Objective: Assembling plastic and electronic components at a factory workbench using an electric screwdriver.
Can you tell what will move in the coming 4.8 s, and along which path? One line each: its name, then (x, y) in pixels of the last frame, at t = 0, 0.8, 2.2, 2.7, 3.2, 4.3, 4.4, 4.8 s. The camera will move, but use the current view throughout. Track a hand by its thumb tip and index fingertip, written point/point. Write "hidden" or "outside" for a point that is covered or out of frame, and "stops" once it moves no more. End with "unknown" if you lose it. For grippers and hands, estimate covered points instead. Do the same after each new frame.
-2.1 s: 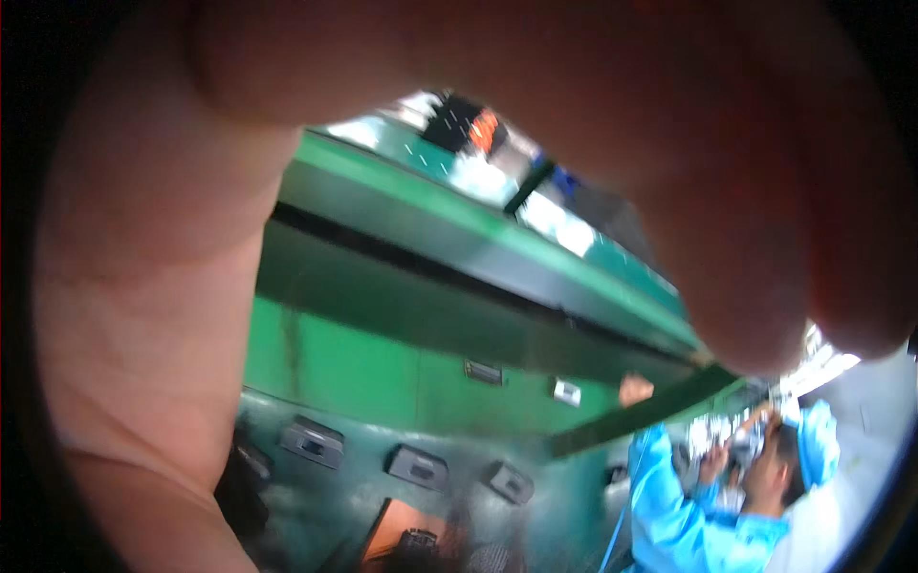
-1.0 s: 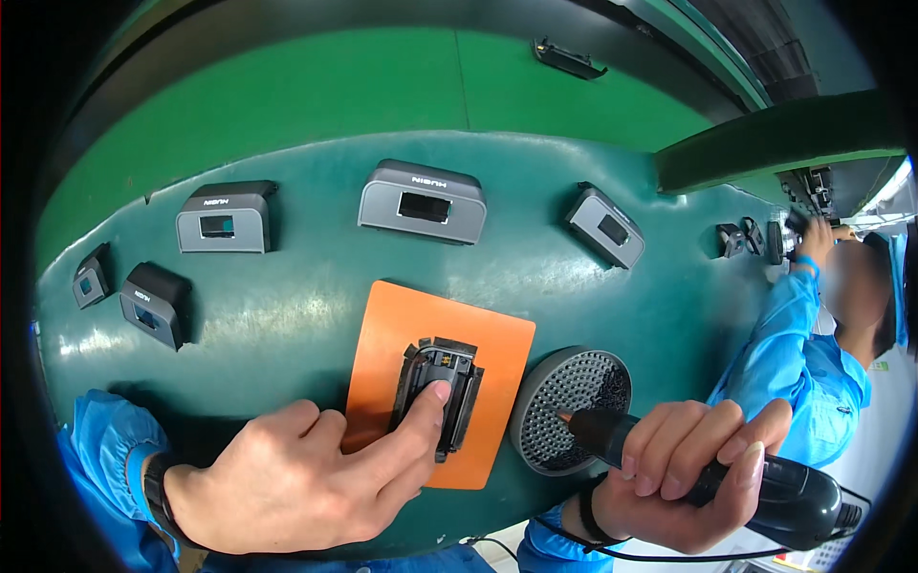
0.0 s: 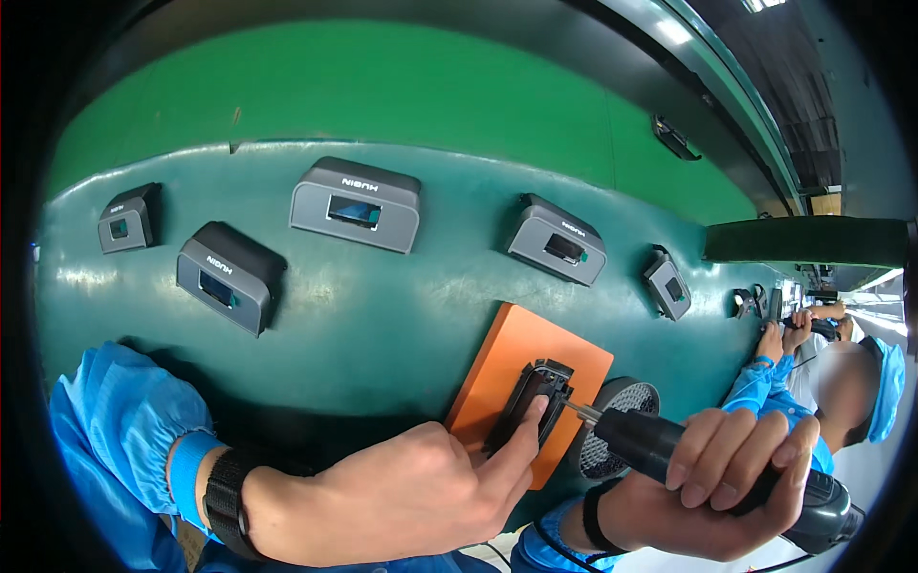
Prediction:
black electric screwdriver: (724, 473) (690, 447) (704, 499) (705, 490) (724, 471) (653, 494) (652, 493) (646, 499)
gray and black plastic housing: (534, 405) (514, 397) (523, 409) (523, 409) (534, 403) (527, 380) stops
left hand: (481, 466)/(485, 449) (453, 458)/(452, 444) outside outside (422, 478)/(493, 425) (446, 429)/(454, 418) (449, 430)/(460, 418) (457, 424)/(466, 408)
right hand: (806, 459)/(782, 464) (781, 422)/(745, 436) (742, 498)/(723, 498) (751, 487)/(732, 482) (766, 444)/(741, 452) (746, 498)/(723, 497) (747, 494)/(724, 493) (746, 499)/(716, 498)

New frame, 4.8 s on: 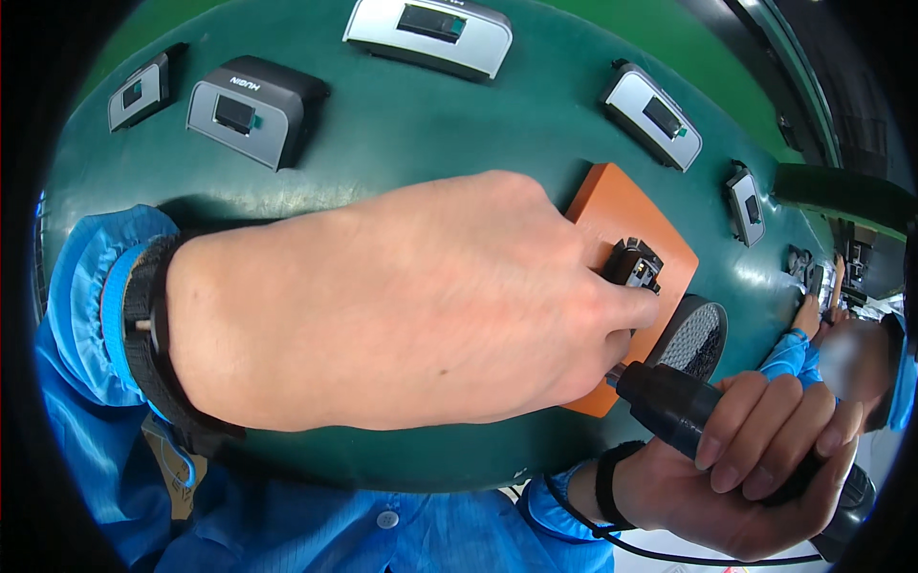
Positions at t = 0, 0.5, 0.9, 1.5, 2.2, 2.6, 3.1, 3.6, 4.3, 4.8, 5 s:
black electric screwdriver: (746, 444) (728, 474) (749, 443) (762, 448) (767, 485) (738, 473) (725, 474) (765, 496) (764, 539) (761, 561) (767, 532)
gray and black plastic housing: (628, 279) (625, 274) (619, 274) (591, 296) (610, 296) (624, 279) (629, 281) (622, 295) outside outside outside
gray and black plastic housing: (429, 32) (429, 32) (429, 32) (429, 32) (429, 32) (429, 32) (429, 32) (429, 32) (429, 32) (524, 192) (670, 336)
left hand: (531, 336)/(542, 318) (546, 336)/(572, 300) (513, 359)/(597, 294) (459, 388)/(575, 312) (468, 367)/(555, 308) (503, 334)/(532, 313) (524, 336)/(542, 321) (567, 349)/(574, 328) outside (494, 211)/(537, 189) (612, 367)/(624, 367)
right hand: (848, 446)/(818, 445) (685, 513)/(800, 499) (847, 481)/(819, 468) (821, 459)/(804, 444) (837, 498)/(815, 490) (829, 503)/(810, 489) (833, 497)/(799, 488) (827, 489)/(804, 483) (788, 527)/(764, 527) (790, 552)/(769, 551) (798, 520)/(779, 517)

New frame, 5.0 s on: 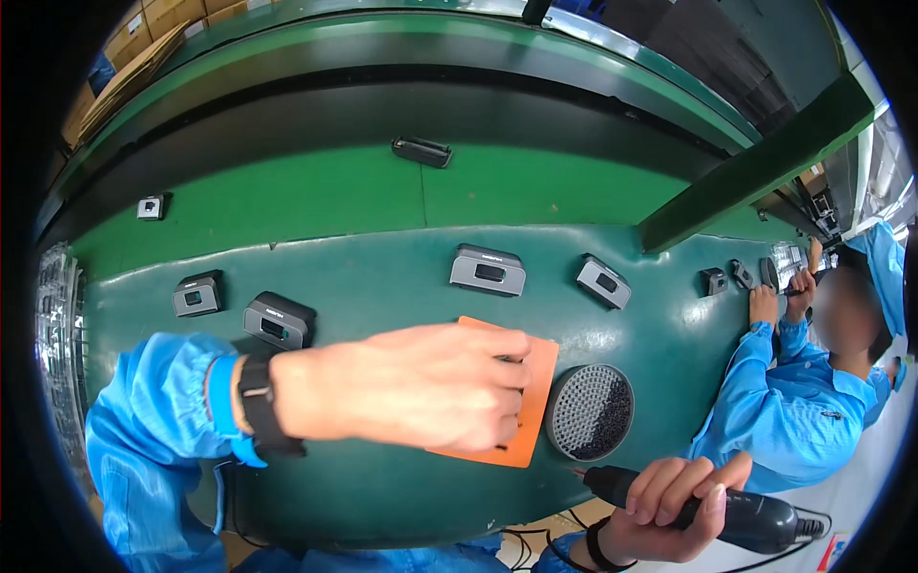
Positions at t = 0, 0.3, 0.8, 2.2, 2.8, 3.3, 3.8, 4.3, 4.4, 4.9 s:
black electric screwdriver: (696, 506) (705, 484) (693, 444) (673, 442) (692, 428) (650, 408) (626, 382) (612, 388) (608, 383) (622, 390)
left hand: (467, 419)/(466, 415) (466, 412)/(462, 404) (451, 411)/(459, 404) (452, 439)/(466, 429) (462, 439)/(465, 425) (468, 448)/(478, 426) (472, 449)/(482, 426) (467, 449)/(479, 424) (471, 450)/(484, 424) (525, 447)/(512, 440)
right hand: (724, 483)/(709, 489) (747, 466)/(729, 472) (735, 425)/(720, 433) (713, 412)/(698, 424) (733, 391)/(715, 408) (715, 370)/(692, 385) (675, 340)/(656, 358) (662, 346)/(642, 369) (653, 343)/(636, 363) (611, 345)/(617, 359)

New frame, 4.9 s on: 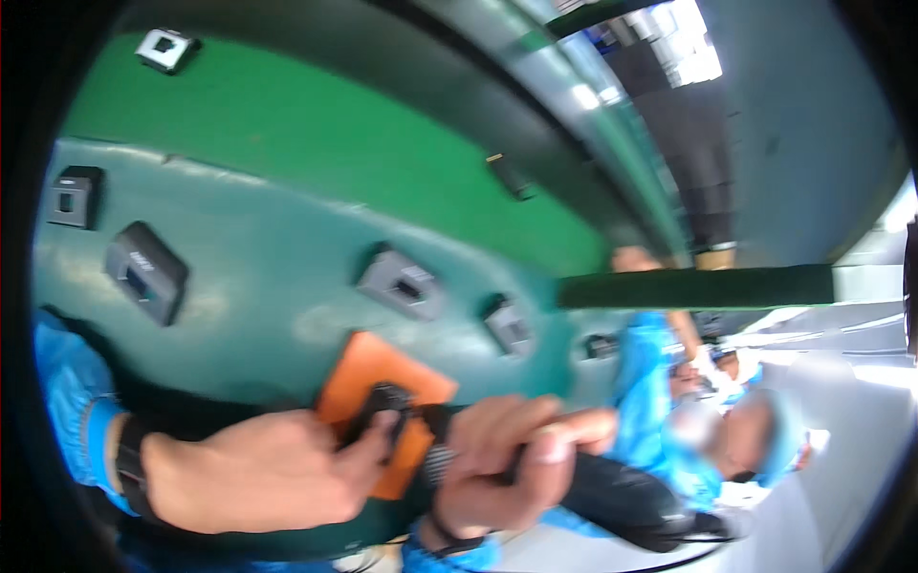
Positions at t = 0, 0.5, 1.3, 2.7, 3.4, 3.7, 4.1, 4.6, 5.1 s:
black electric screwdriver: (559, 476) (612, 543) (569, 523) (530, 563) (472, 550) (470, 548) (470, 545) (561, 561) (541, 543)
gray and black plastic housing: (380, 417) (403, 418) (386, 430) (409, 426) (408, 426) (406, 425) (406, 426) stops
left hand: (407, 478)/(394, 465) (343, 472)/(377, 437) (316, 480)/(361, 444) (347, 466)/(361, 450) (356, 472)/(357, 457) (363, 472)/(358, 455) (357, 471)/(354, 461) (318, 475)/(356, 449) (311, 475)/(356, 449)
right hand: (565, 434)/(556, 440) (594, 505)/(591, 506) (602, 508)/(589, 508) outside outside/(525, 565) (551, 572)/(522, 565) (539, 560)/(506, 556) (619, 571)/(605, 565) (587, 548)/(572, 543)

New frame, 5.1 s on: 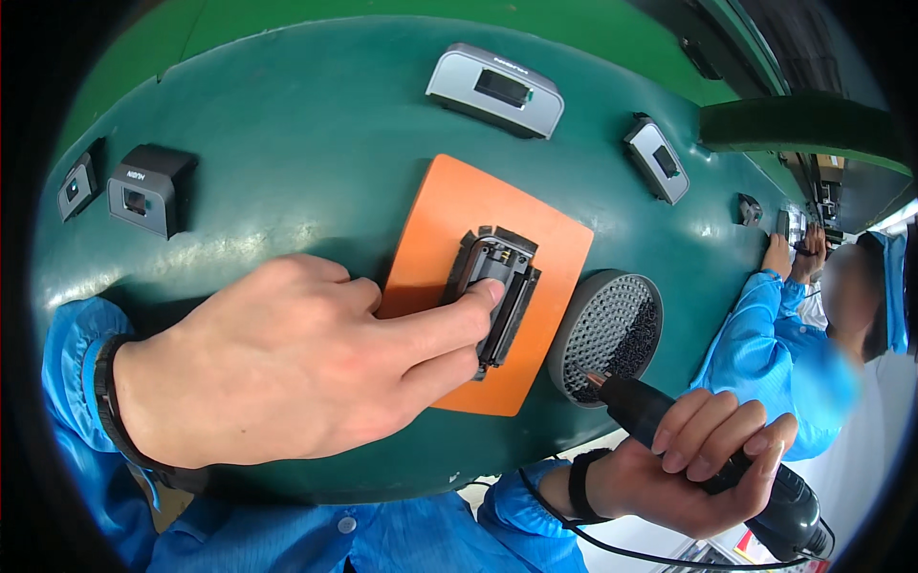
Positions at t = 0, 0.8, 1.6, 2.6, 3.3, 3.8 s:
black electric screwdriver: (710, 456) (734, 484) (636, 492) (716, 488) (739, 414) (743, 418)
gray and black plastic housing: (492, 297) (491, 287) (482, 275) (498, 285) (491, 294) (491, 290)
left hand: (366, 391)/(421, 335) (395, 390)/(448, 320) (419, 358)/(420, 329) (389, 385)/(447, 315) (379, 389)/(424, 341) (388, 367)/(409, 346)
right hand: (775, 462)/(751, 452) (814, 489)/(789, 480) (776, 528)/(709, 518) (821, 520)/(791, 505) (814, 408)/(786, 407) (809, 402)/(774, 402)

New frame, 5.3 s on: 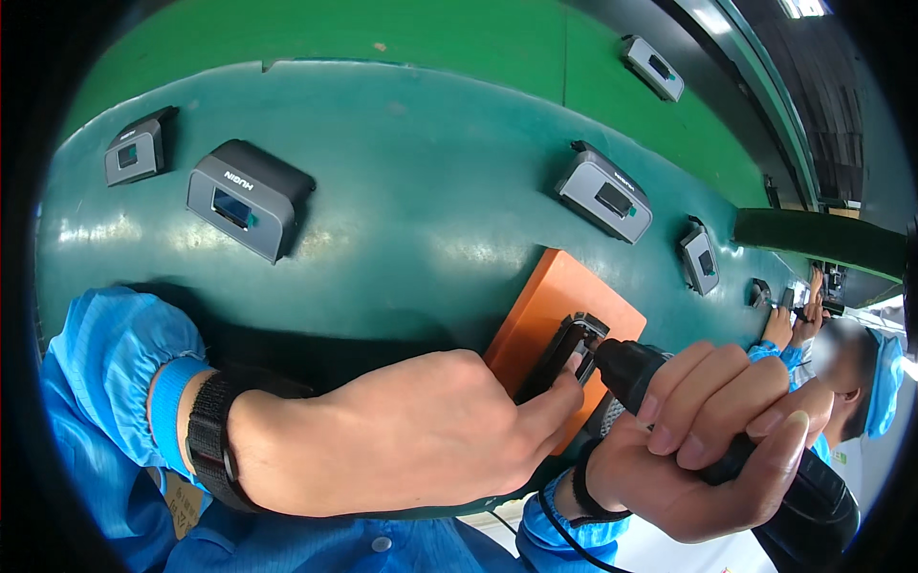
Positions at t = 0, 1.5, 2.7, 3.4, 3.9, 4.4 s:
black electric screwdriver: (732, 437) (747, 454) (758, 446) (756, 437) (761, 442) (759, 433)
gray and black plastic housing: (565, 360) (515, 12) stops
gray and black plastic housing: (248, 198) (296, 228) (565, 365) (560, 366) (570, 364) (576, 365)
left hand: (495, 418)/(518, 388) (282, 268)/(300, 225) (498, 417)/(505, 403) (486, 435)/(515, 393) (497, 418)/(511, 392) (515, 423)/(506, 404)
right hand: (811, 418)/(765, 430) (795, 448)/(772, 453) (805, 440)/(784, 439) (803, 434)/(782, 428) (815, 428)/(793, 426) (833, 436)/(810, 418)

